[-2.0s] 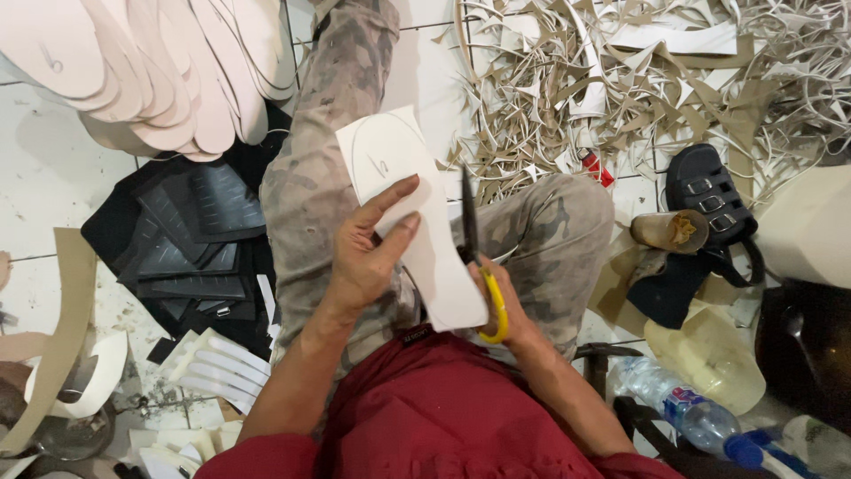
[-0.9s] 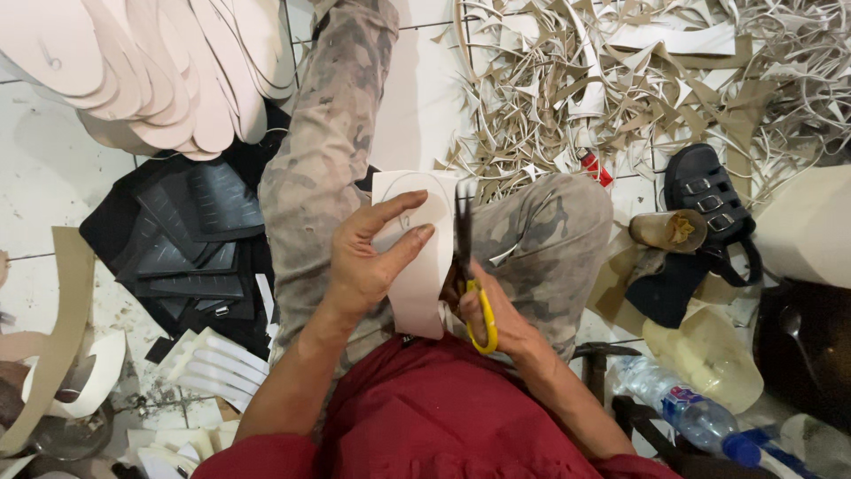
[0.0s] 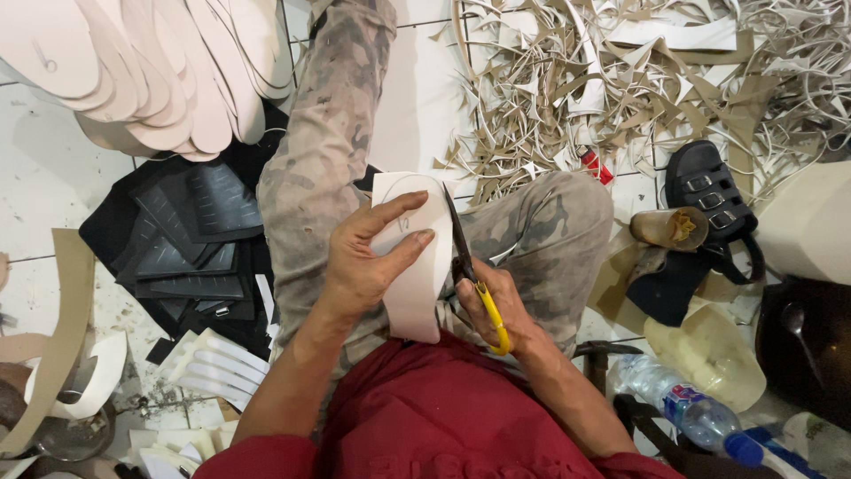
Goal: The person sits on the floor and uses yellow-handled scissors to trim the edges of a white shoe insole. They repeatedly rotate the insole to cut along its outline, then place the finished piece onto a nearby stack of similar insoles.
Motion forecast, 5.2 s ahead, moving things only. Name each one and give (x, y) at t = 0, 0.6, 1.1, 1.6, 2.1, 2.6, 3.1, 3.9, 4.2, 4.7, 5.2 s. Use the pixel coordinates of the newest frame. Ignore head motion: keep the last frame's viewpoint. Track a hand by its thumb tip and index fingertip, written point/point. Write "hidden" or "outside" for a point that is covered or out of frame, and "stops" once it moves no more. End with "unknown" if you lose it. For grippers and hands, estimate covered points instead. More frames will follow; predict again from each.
white shoe insole: (415, 255) (418, 267) (411, 267) (381, 260) (352, 167) (371, 163) (384, 182) (387, 185) (381, 173) (374, 163) (368, 155)
yellow-handled scissors: (471, 270) (478, 263) (481, 264) (492, 259) (480, 257) (470, 263) (472, 261) (474, 261) stops
left hand: (431, 238)/(420, 198) (438, 248)/(437, 209) (432, 249)/(436, 211) (390, 219)/(396, 192) (380, 211)/(328, 163) (444, 215)/(414, 169) (457, 215)/(417, 177) (462, 219)/(422, 182) (455, 224)/(419, 184) (445, 218)/(416, 172) (418, 208)/(397, 160)
right hand: (466, 281)/(460, 296) (473, 270)/(463, 280) (476, 275)/(474, 286) (490, 271)/(496, 280) (475, 267)/(472, 282) (467, 280)/(433, 262) (468, 272)/(443, 242) (471, 269)/(451, 285) (471, 273)/(455, 289) (476, 273)/(468, 291) (474, 281)/(466, 291)

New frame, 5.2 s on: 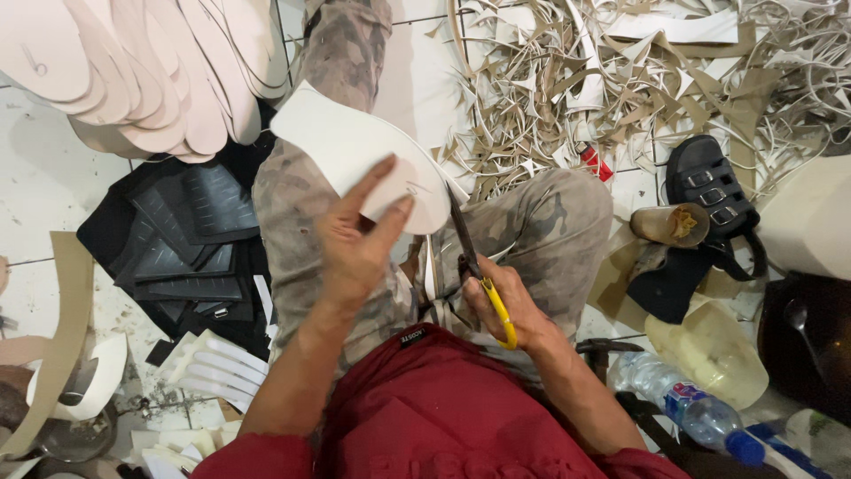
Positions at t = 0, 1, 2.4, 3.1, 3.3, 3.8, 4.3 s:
white shoe insole: (360, 156) (350, 143) (397, 190) (360, 165) (358, 163) (361, 168) (364, 170)
left hand: (412, 209)/(390, 161) (411, 216)/(392, 165) (405, 217)/(393, 173) (404, 208)/(368, 160) stops
right hand: (471, 281)/(464, 291) (476, 274)/(469, 287) (454, 277)/(448, 274) (462, 283)/(449, 282) (458, 284)/(454, 289) (464, 284)/(462, 301) (466, 284)/(472, 293)

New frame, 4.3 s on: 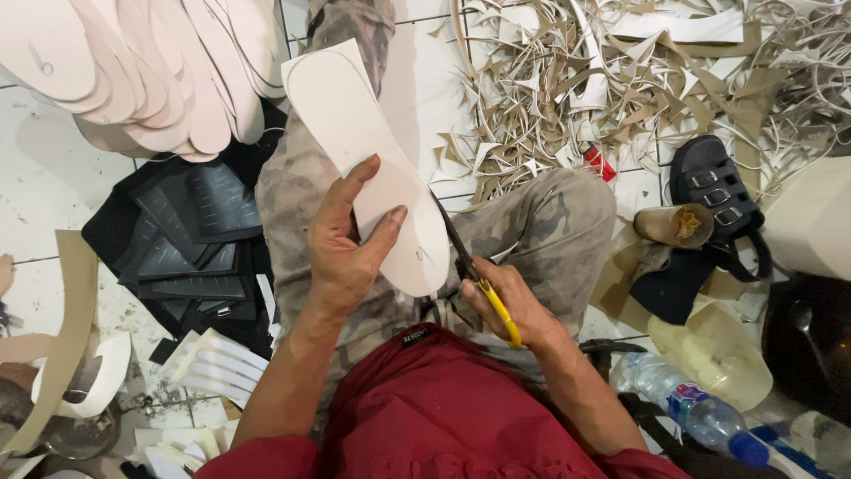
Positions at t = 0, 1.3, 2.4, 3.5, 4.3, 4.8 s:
white shoe insole: (367, 169) (434, 258) (442, 268) (419, 269) (400, 265) (383, 265)
yellow-handled scissors: (471, 270) (473, 263) (474, 256) (479, 253) (485, 260) (494, 260)
left hand: (403, 211)/(372, 157) (425, 228)/(411, 176) (438, 237)/(431, 190) (430, 246)/(435, 200) (414, 248)/(431, 205) (407, 233)/(414, 200)
right hand: (468, 283)/(474, 293) (451, 288)/(444, 265) (461, 274)/(446, 249) (475, 262)/(469, 274) (481, 269)/(486, 279) (487, 269)/(501, 279)

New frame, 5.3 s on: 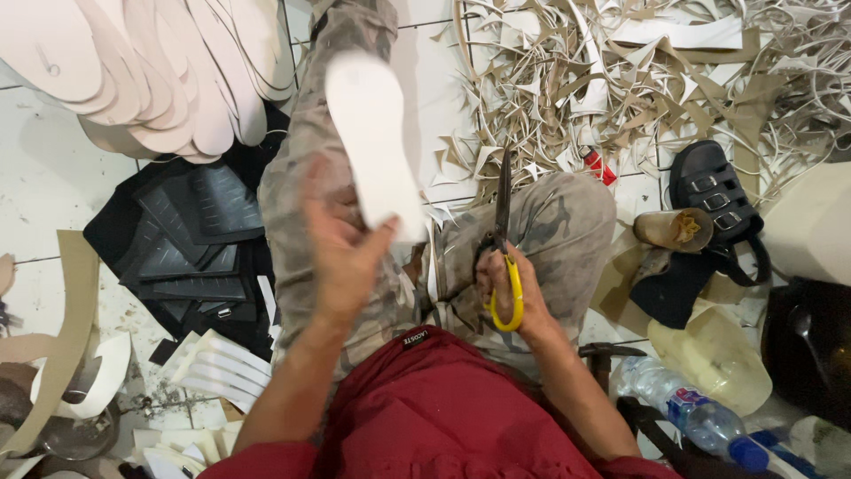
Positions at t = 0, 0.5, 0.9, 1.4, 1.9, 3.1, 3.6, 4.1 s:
white shoe insole: (375, 149) (428, 225) (400, 201) (394, 202) (384, 203) (377, 191) (379, 196) (379, 183)
yellow-handled scissors: (501, 245) (523, 233) (480, 260) (479, 258) (477, 258) (473, 260) (475, 254) (479, 256)
left hand: (399, 219)/(325, 164) (460, 268)/(449, 238) (448, 220)/(425, 184) (456, 222)/(420, 182) (452, 227)/(420, 196) (445, 217)/(409, 181) (453, 230)/(426, 199) (449, 223)/(423, 185)
right hand: (492, 254)/(479, 272) (511, 242)/(498, 257) (459, 266)/(431, 256) (475, 276)/(448, 276) (469, 270)/(443, 258) (470, 271)/(458, 289) (472, 272)/(448, 254) (476, 269)/(459, 280)

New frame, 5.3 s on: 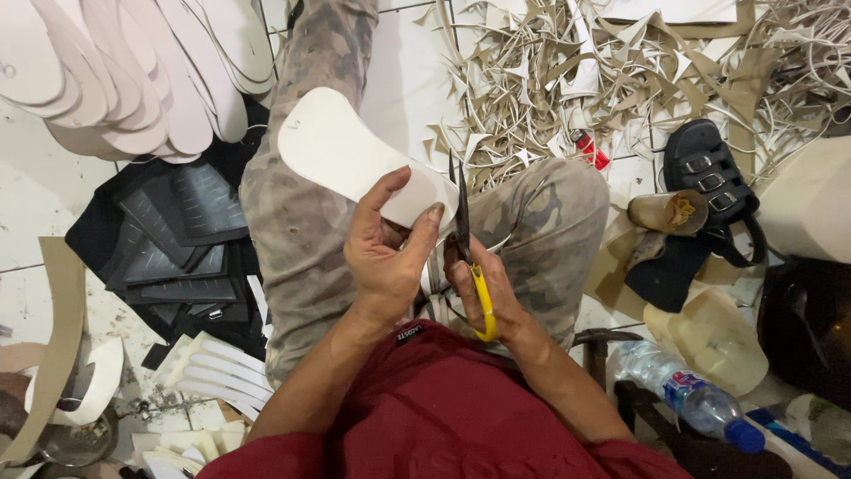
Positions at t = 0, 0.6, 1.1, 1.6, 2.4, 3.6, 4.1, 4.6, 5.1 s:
white shoe insole: (366, 162) (365, 161) (362, 153) (363, 152) (362, 145) (365, 148) (368, 157) (335, 174) (119, 84)
yellow-handled scissors: (467, 250) (458, 251) (462, 252) (463, 256) (458, 258) (465, 263) (454, 260) (466, 227) (463, 227)
left hand: (437, 217)/(402, 181) (437, 210)/(397, 167) (434, 210)/(396, 164) (432, 211)/(395, 161) (429, 210)/(394, 161) (422, 215)/(390, 163) (405, 208)/(380, 162) (365, 216)/(329, 166) (175, 136)/(59, 74)
right hand: (462, 261)/(449, 276) (456, 267)/(437, 259) (461, 263)/(446, 275) (460, 260)/(450, 274) (454, 276)/(447, 277) (463, 274)/(457, 288) (454, 279)/(447, 287) (462, 230)/(451, 258) (464, 224)/(454, 252)

